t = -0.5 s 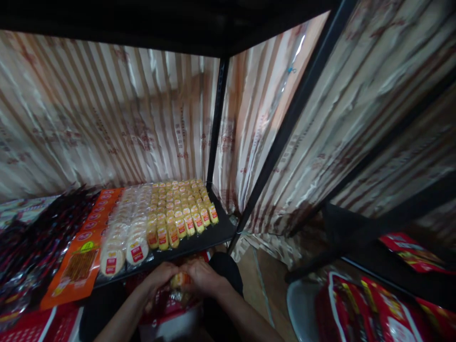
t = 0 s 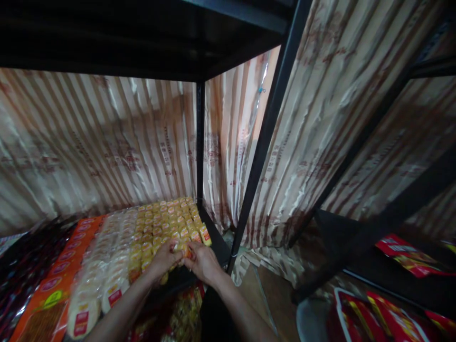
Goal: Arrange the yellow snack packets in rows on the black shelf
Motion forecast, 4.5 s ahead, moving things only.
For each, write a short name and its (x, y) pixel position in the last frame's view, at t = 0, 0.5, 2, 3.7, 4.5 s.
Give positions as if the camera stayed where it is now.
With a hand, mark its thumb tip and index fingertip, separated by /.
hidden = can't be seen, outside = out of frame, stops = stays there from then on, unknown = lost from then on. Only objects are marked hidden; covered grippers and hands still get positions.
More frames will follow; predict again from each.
yellow snack packet: (182, 249) (194, 202) stops
left hand: (185, 251)/(181, 247) (191, 202)/(191, 197) (195, 199)/(197, 193) (172, 318)/(179, 306) unknown
right hand: (185, 261)/(184, 252) (197, 207)/(198, 198) (201, 209)/(197, 207) unknown

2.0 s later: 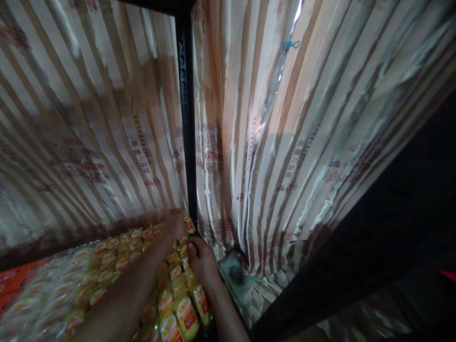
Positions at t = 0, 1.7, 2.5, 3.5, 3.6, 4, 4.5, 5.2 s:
yellow snack packet: hidden hidden hidden outside outside outside (182, 330) (189, 222)
left hand: (184, 223)/(188, 213) outside unknown

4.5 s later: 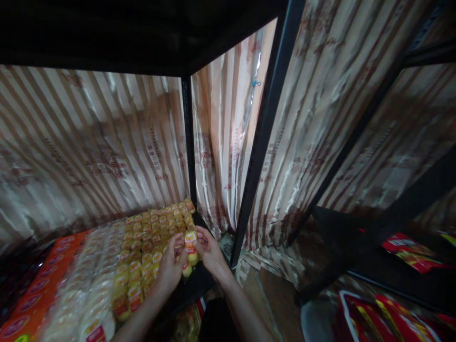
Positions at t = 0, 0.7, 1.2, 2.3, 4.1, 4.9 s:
yellow snack packet: (191, 246) (192, 202) (191, 204) (191, 208) stops
left hand: (188, 248)/(185, 237) (191, 200)/(191, 198) (191, 201)/(192, 197) (190, 206)/(187, 201) outside unknown
right hand: (193, 241)/(194, 229) (197, 203)/(195, 194) (199, 207)/(195, 201) (198, 214)/(191, 210) outside unknown

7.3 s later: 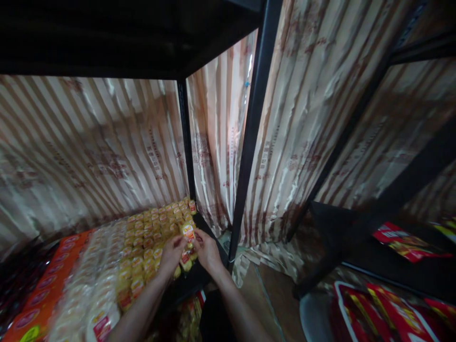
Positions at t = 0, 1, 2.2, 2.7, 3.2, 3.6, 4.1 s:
yellow snack packet: (189, 235) (197, 205) (194, 207) (192, 207) (192, 209) (193, 209) hidden
left hand: (191, 237)/(190, 239) (197, 203)/(197, 200) (196, 206)/(194, 206) (192, 207)/(191, 202) (192, 208)/(190, 205) (190, 207)/(189, 203) (193, 212)/(197, 209)
right hand: (193, 241)/(189, 231) (202, 210)/(200, 204) (199, 208)/(197, 207) (195, 209)/(194, 209) (198, 212)/(192, 207) (200, 213)/(193, 208) (204, 215)/(198, 208)

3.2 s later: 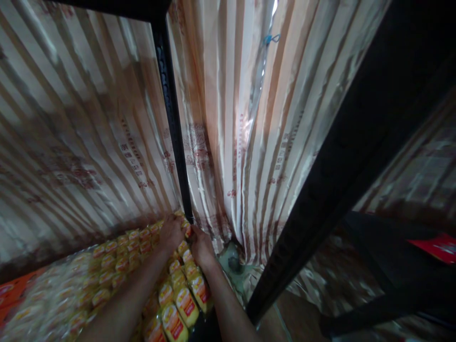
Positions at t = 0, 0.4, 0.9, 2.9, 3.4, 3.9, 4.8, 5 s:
left hand: (185, 228)/(183, 222) (183, 227)/(182, 220) (186, 240)/(191, 233) outside outside outside outside outside
right hand: (193, 236)/(186, 228) (197, 237)/(187, 230) (203, 242)/(194, 231) unknown

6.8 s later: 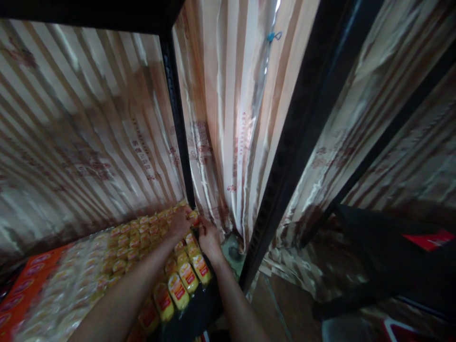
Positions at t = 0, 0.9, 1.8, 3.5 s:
left hand: (192, 218)/(192, 214) (188, 221)/(190, 220) (196, 260)/(207, 255) unknown
right hand: (202, 227)/(196, 216) (200, 224)/(196, 222) (204, 256)/(199, 251) unknown

